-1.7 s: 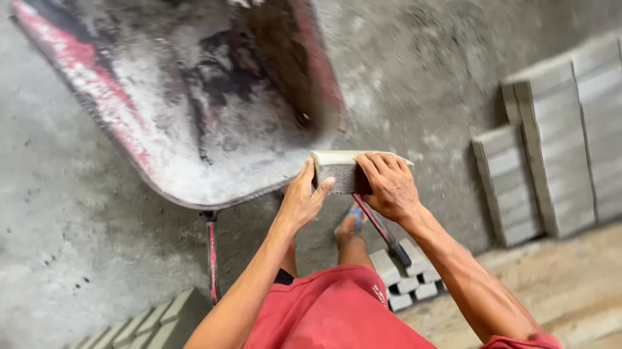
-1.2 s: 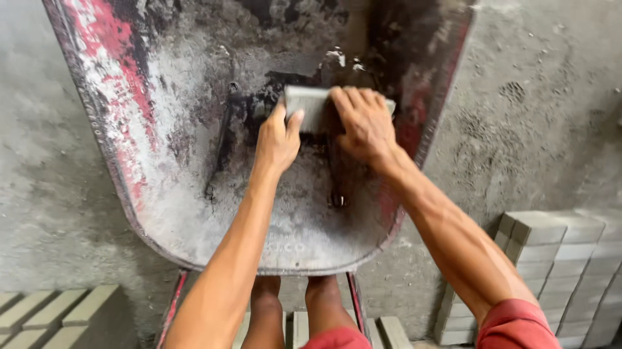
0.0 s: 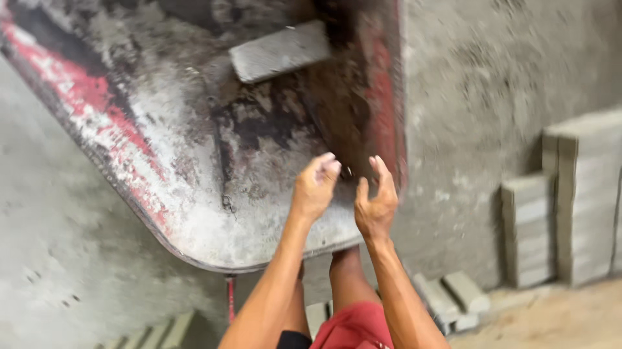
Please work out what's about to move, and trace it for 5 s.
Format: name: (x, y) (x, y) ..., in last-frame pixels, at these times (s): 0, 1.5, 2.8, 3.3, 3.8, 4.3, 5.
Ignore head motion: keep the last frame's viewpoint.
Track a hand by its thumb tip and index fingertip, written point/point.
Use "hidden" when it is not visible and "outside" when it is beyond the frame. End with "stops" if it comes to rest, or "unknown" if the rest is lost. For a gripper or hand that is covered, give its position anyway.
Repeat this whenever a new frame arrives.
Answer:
gray concrete brick: hidden (470, 307) (245, 204) (143, 97) (153, 94) (162, 93) (162, 93)
left hand: (337, 169)/(334, 159) (461, 316)/(492, 320) (189, 241)/(176, 210) (85, 116)/(98, 117) (110, 113)/(115, 114) (243, 213)/(249, 204) outside
right hand: (367, 185)/(378, 162) (467, 343)/(477, 341) (242, 242)/(222, 210) (138, 119)/(103, 90) (141, 116)/(103, 80) (275, 222)/(289, 201) outside

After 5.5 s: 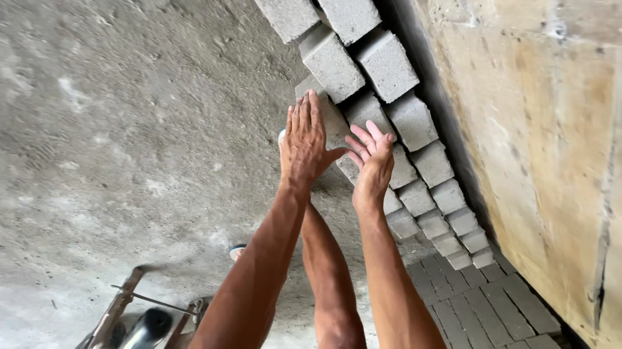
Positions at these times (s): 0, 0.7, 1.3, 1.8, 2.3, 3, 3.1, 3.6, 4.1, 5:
gray concrete brick: (323, 111) (290, 166) outside outside outside outside stops
gray concrete brick: (353, 149) (353, 149) (353, 149) (353, 149) (353, 149) (353, 149) (353, 149) (353, 149) (353, 149) (367, 190)
left hand: (350, 161)/(314, 99) (322, 202)/(225, 143) outside outside outside outside outside outside (397, 271)/(379, 240) (403, 251)/(361, 192)
right hand: (394, 141)/(371, 127) (314, 198)/(325, 144) outside outside outside outside outside outside (459, 289)/(439, 260) (395, 239)/(424, 209)

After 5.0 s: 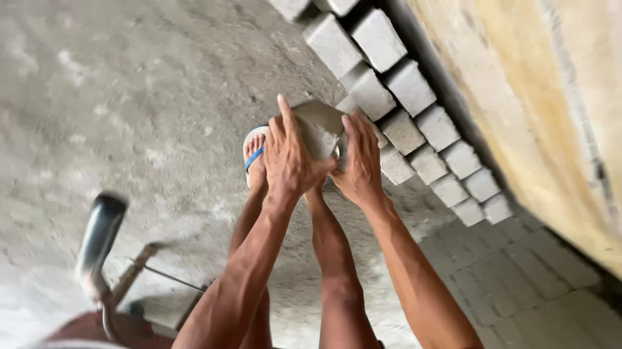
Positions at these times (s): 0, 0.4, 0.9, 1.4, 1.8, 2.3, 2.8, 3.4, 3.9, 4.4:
gray concrete brick: (319, 131) (208, 266) outside outside (142, 348) outside stops
left hand: (336, 168)/(279, 104) outside outside outside outside outside outside (161, 294)/(161, 273) (317, 158)/(310, 132) (329, 149)/(327, 102)
right hand: (333, 162)/(348, 120) outside outside outside outside outside outside (247, 239)/(248, 214) (371, 172)/(362, 163) (367, 184)/(357, 169)

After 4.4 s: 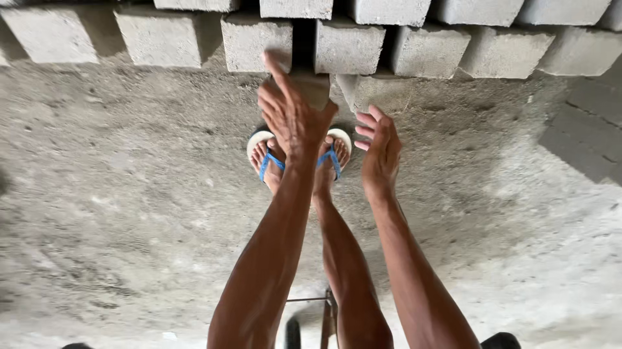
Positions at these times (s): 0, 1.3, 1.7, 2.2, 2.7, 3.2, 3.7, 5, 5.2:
gray concrete brick: (306, 92) outside outside outside outside stops
gray concrete brick: (374, 93) (374, 93) (374, 93) (374, 93) (374, 93) (374, 93) (374, 93) outside outside
left hand: (331, 110)/(268, 66) outside outside outside outside outside (531, 62)/(470, 3) outside outside
right hand: (388, 128)/(373, 112) outside outside outside outside outside outside/(571, 70) outside outside

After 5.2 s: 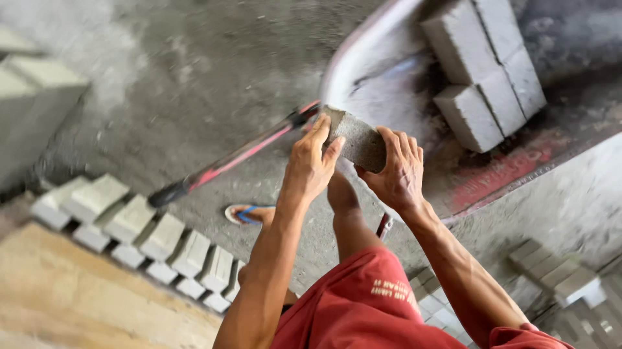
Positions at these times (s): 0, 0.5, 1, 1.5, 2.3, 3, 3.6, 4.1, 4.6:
gray concrete brick: (358, 141) (430, 56) (411, 57) stops
gray concrete brick: hidden hidden hidden hidden (18, 232) (14, 225) (40, 245) (300, 167) (414, 109)
left hand: (343, 142)/(331, 123) (439, 43)/(429, 17) (438, 33)/(421, 7) (159, 194)/(147, 181) (32, 237)/(49, 239) (23, 215)/(31, 242) (26, 263)/(31, 243) (284, 171)/(276, 156) (399, 110)/(389, 121)
right hand: (361, 177)/(382, 135) (442, 66)/(474, 27) (443, 44)/(474, 17) (159, 174)/(145, 161) (1, 227)/(9, 223) (14, 205)/outside (75, 247)/(35, 232) (305, 191)/(312, 161) (407, 126)/(423, 102)

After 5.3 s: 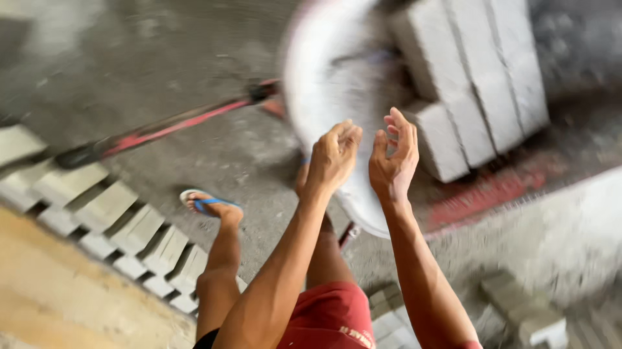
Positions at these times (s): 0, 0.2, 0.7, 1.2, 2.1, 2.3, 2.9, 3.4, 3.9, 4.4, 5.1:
gray concrete brick: (76, 187) (76, 187) (76, 187) (76, 187) (5, 245) (48, 232) (394, 169) (423, 123) (337, 208) hidden hidden
left hand: (362, 130)/(353, 130) (165, 172)/(182, 161) outside outside outside outside (374, 191)/(371, 153) (404, 128)/(403, 95) (217, 223)/(227, 197) outside outside
right hand: (383, 139)/(393, 118) (206, 157)/(198, 137) outside outside outside outside (387, 221)/(430, 179) (406, 150)/(449, 124) (248, 210)/(245, 187) outside outside

